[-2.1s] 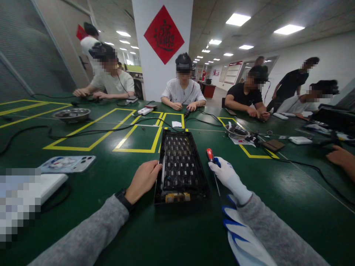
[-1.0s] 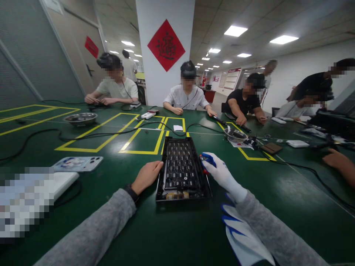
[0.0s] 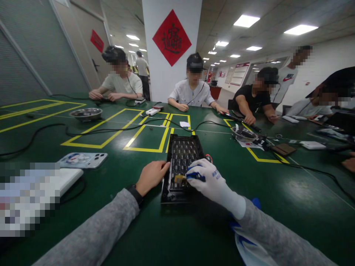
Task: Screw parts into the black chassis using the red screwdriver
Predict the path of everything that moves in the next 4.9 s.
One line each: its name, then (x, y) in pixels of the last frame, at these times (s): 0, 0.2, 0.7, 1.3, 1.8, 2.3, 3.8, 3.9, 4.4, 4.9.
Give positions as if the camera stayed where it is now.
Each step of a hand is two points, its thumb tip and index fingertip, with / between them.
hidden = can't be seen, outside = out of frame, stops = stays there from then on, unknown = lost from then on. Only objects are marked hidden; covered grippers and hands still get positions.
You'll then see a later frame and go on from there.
red-handled screwdriver: (209, 158) (210, 160) (212, 163) (214, 167) (220, 159) (215, 165) (213, 161) (213, 162) (215, 164) (218, 168)
small gold metal connector board: (181, 178) (187, 167) (189, 168) (192, 170) (192, 170) (192, 170) (192, 170) (192, 170) (192, 170) (183, 179)
left hand: (169, 162)/(166, 171) (169, 164)/(165, 175) (170, 164)/(167, 173) (166, 163)/(165, 171) (170, 162)/(170, 170) (171, 161)/(170, 164) (171, 162)/(172, 148) (170, 159)/(171, 147) (171, 156)/(172, 146) (171, 155)/(173, 145)
right hand: (190, 179)/(188, 176) (195, 168)/(195, 167) (196, 169)/(195, 164) (210, 173)/(213, 163) (223, 155)/(216, 153) (214, 169)/(211, 158) (212, 164)/(217, 153) (212, 164)/(216, 155) (202, 162)/(201, 152) (190, 173)/(189, 171)

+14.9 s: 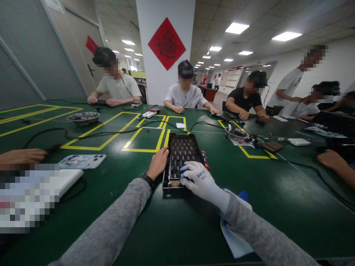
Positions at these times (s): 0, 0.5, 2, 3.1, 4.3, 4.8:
red-handled screwdriver: (206, 163) (206, 163) (209, 147) (203, 156) (206, 160) (205, 162)
left hand: (168, 151)/(169, 147) (167, 150)/(169, 147) (167, 156)/(169, 147) (176, 164)/(175, 161) (176, 160)/(176, 160) (175, 159)/(177, 158)
right hand: (182, 181)/(182, 180) (182, 179)/(181, 180) (216, 139)/(212, 141) (203, 152)/(202, 149) (205, 158)/(208, 160) (179, 157)/(178, 156)

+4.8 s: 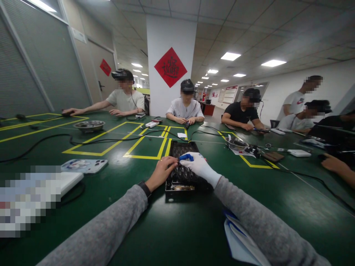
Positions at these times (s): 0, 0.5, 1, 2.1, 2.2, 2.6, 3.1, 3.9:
left hand: (178, 164)/(180, 164) (179, 165)/(181, 168) (178, 164)/(179, 166) (178, 164)/(178, 166) (179, 165)/(179, 167) (179, 165)/(179, 167) (169, 167)/(174, 162) (175, 170)/(175, 180)
right hand: (182, 162)/(180, 161) (180, 168)/(181, 169) (181, 165)/(182, 167) (181, 164)/(181, 164) (181, 165)/(180, 165) (181, 166)/(184, 168) (178, 176)/(178, 178) (178, 180)/(176, 181)

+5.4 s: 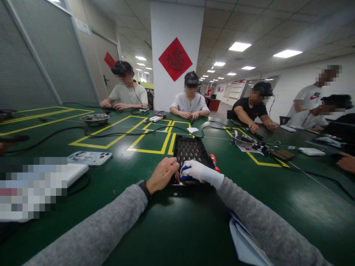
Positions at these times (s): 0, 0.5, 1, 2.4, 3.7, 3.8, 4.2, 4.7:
red-handled screwdriver: (216, 166) (216, 166) (227, 143) (216, 165) (222, 187) (222, 187) hidden hidden
left hand: (178, 163)/(180, 179) (176, 162)/(173, 165) (176, 162)/(171, 166) (183, 168)/(182, 167) (179, 162)/(179, 167) stops
right hand: (187, 178)/(181, 181) (204, 150)/(206, 150) (223, 143)/(220, 149) (214, 164)/(215, 159) (196, 158)/(197, 158) (189, 157)/(191, 156) (186, 158)/(184, 157) (184, 162)/(186, 167)

